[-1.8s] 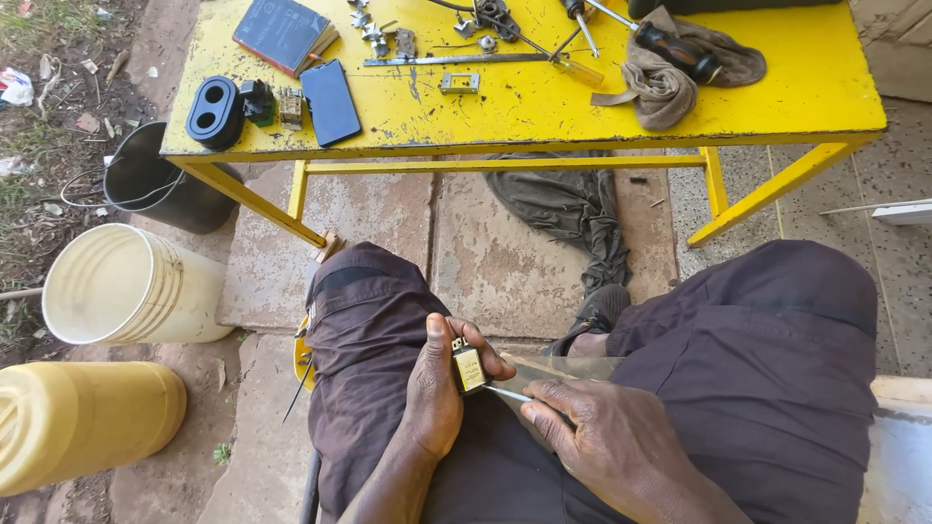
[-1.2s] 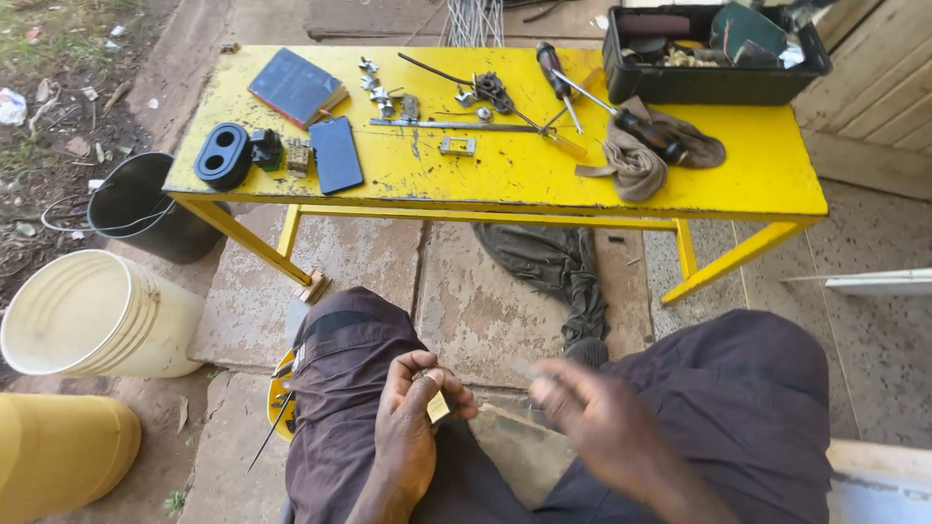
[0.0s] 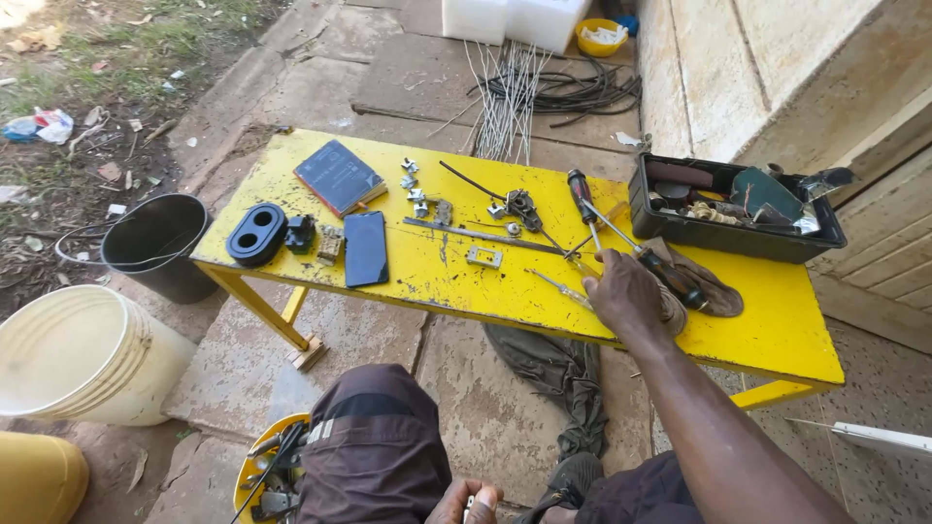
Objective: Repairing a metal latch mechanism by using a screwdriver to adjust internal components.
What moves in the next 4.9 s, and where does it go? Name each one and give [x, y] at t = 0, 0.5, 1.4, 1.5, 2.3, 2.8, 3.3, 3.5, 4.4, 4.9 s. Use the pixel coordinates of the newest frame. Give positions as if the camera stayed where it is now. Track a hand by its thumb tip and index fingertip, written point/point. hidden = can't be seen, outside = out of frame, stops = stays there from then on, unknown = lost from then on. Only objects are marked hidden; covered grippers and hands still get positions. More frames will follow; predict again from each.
long yellow-handled screwdriver: [571, 258] [583, 264] [590, 293] [615, 282] outside outside outside outside outside outside
right hand: [588, 279]/[599, 258] [607, 272]/[586, 280] [596, 306]/[600, 299] [616, 292]/[607, 296] outside outside outside outside outside outside

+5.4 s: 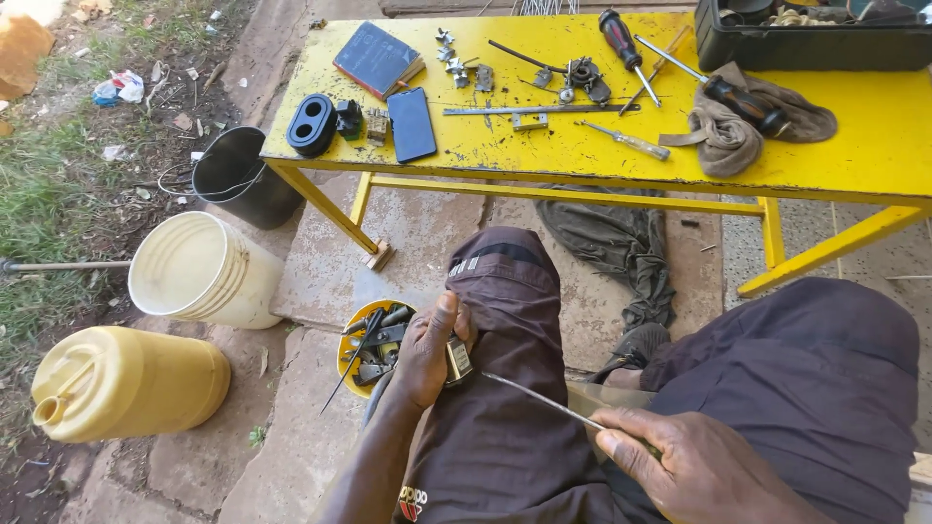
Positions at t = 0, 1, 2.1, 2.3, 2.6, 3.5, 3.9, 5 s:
long yellow-handled screwdriver: [588, 422] [592, 427] [593, 425] [590, 430] [592, 423] [581, 433] [573, 447] [593, 422]
left hand: [452, 296]/[466, 337] [449, 324]/[476, 366] [449, 319]/[478, 364] [454, 321]/[480, 365] [447, 321]/[481, 364] [441, 309]/[476, 365] [408, 301]/[463, 341] [424, 304]/[478, 355]
right hand: [602, 440]/[593, 418] [607, 451]/[593, 414] [610, 451]/[596, 414] [601, 451]/[581, 417] [605, 448]/[594, 411] [614, 459]/[601, 425] [583, 478]/[590, 454] [605, 456]/[599, 421]

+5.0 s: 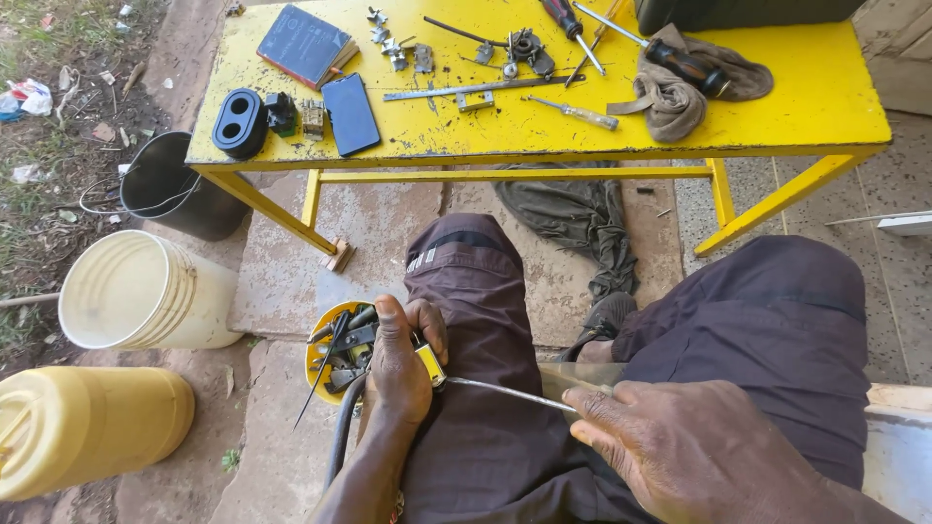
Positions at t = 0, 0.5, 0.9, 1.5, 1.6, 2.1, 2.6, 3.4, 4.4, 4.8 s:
small metal latch mechanism with yellow label: [430, 362] [432, 370] [431, 374] [453, 383] [454, 378] [451, 379] [446, 369] [443, 366] [448, 355] [459, 362]
long yellow-handled screwdriver: [565, 408] [560, 401] [565, 396] [570, 411] [573, 406] [570, 428] [563, 433] [563, 401] [581, 388] [578, 388]
left hand: [375, 309]/[441, 355] [410, 293]/[450, 354] [411, 304]/[449, 359] [458, 304]/[454, 361] [453, 301]/[452, 356] [429, 307]/[436, 359] [415, 307]/[436, 351] [417, 304]/[447, 355] [421, 294]/[456, 346] [438, 295]/[459, 349]
right hand: [580, 441]/[571, 406] [572, 424]/[570, 416] [576, 411]/[594, 422] [599, 447]/[572, 388] [597, 440]/[580, 395] [580, 455]/[571, 415] [571, 468]/[566, 421] [572, 428]/[558, 387] [607, 416]/[586, 374] [585, 416]/[585, 388]

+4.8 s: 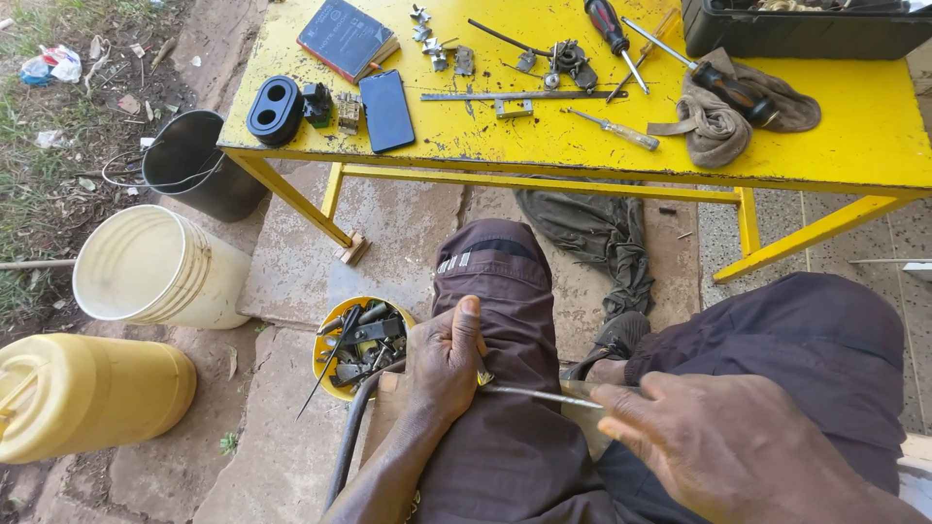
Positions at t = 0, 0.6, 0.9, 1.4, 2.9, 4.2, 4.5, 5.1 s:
small metal latch mechanism with yellow label: [482, 370] [484, 371] [479, 370] [472, 364] [441, 393] [480, 453] [467, 419] [491, 443]
long yellow-handled screwdriver: [601, 406] [609, 408] [600, 410] [587, 423] hidden [620, 480] [609, 481] [629, 498]
left hand: [467, 300]/[482, 356] [476, 301]/[482, 356] [467, 298]/[479, 353] [446, 301]/[469, 350] [413, 310]/[456, 382] [485, 366]/[506, 453] [437, 339]/[482, 413] [477, 366]/[496, 434]
right hand: [608, 436]/[608, 407] [632, 440]/[620, 404] [615, 442]/[603, 396] [586, 439]/[585, 410] unknown

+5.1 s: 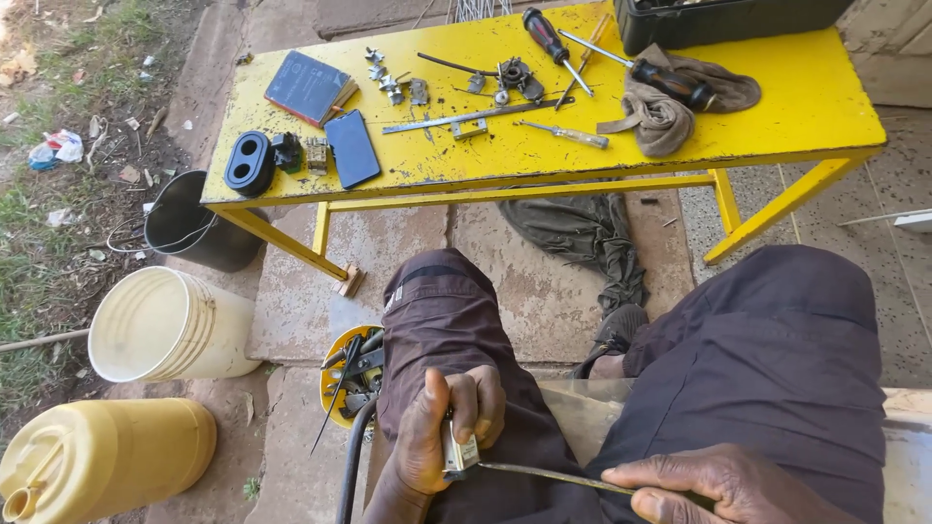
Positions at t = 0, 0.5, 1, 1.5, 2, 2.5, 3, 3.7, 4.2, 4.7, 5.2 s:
small metal latch mechanism with yellow label: [457, 447] [447, 433] [446, 428] [442, 425] [440, 425] [427, 420] [428, 439] [429, 421] [426, 423] [430, 435] [429, 441]
long yellow-handled screwdriver: [612, 488] [583, 461] [578, 451] [576, 445] [573, 436] [557, 426] [557, 441] [561, 448] [578, 445] [569, 458] [565, 458]
left hand: [437, 376]/[464, 438] [473, 400]/[459, 383] [458, 368]/[464, 376] [452, 370]/[455, 369] [449, 367]/[451, 367] [403, 349]/[441, 370] [408, 351]/[429, 393] [392, 351]/[419, 383] [392, 346]/[422, 381] [380, 363]/[433, 392] [373, 369]/[435, 397]
right hand: [639, 493]/[606, 476] [598, 476]/[577, 446] [596, 474]/[571, 437] [596, 467]/[573, 432] [591, 457]/[568, 420] [575, 447]/[553, 419] [582, 445]/[556, 423] [577, 448]/[554, 463] [599, 461]/[578, 440] [590, 470]/[567, 450] [592, 472]/[566, 448]

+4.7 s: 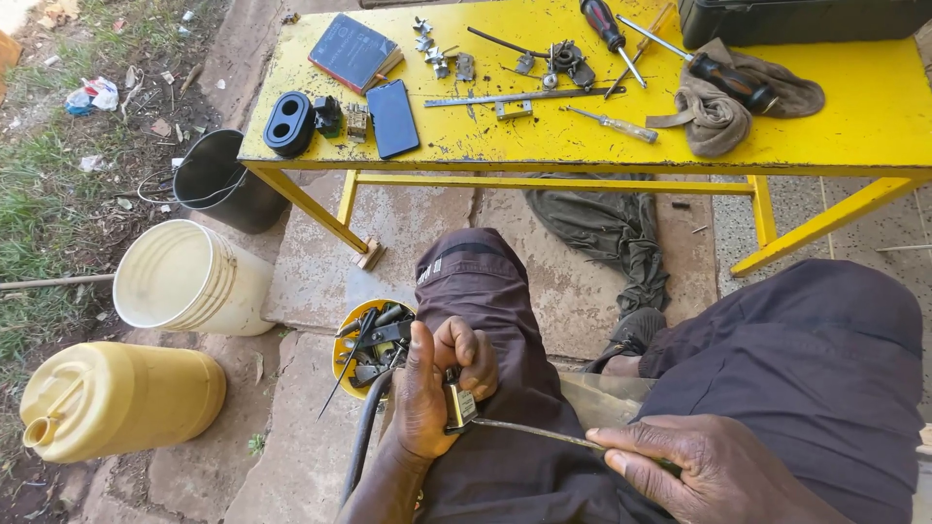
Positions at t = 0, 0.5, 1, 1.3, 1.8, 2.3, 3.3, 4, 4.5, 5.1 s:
long yellow-handled screwdriver: [591, 444] [588, 444] [580, 430] [572, 442] [583, 437] [576, 460] [600, 453] [590, 447] [585, 460] [587, 470]
left hand: [415, 328]/[464, 363] [408, 334]/[466, 368] [420, 334]/[468, 376] [402, 331]/[451, 364] [419, 329]/[470, 370] [392, 334]/[453, 355] [402, 345]/[469, 360] [408, 340]/[472, 365] [406, 343]/[467, 357] [400, 358]/[472, 361]
right hand: [613, 458]/[588, 436] [615, 460]/[589, 434] [596, 443]/[579, 421] [582, 444]/[570, 446] [606, 459]/[584, 436] [595, 456]/[569, 470] [630, 476]/[606, 439] [603, 454]/[604, 448] [598, 452]/[608, 495] [601, 464]/[598, 502]

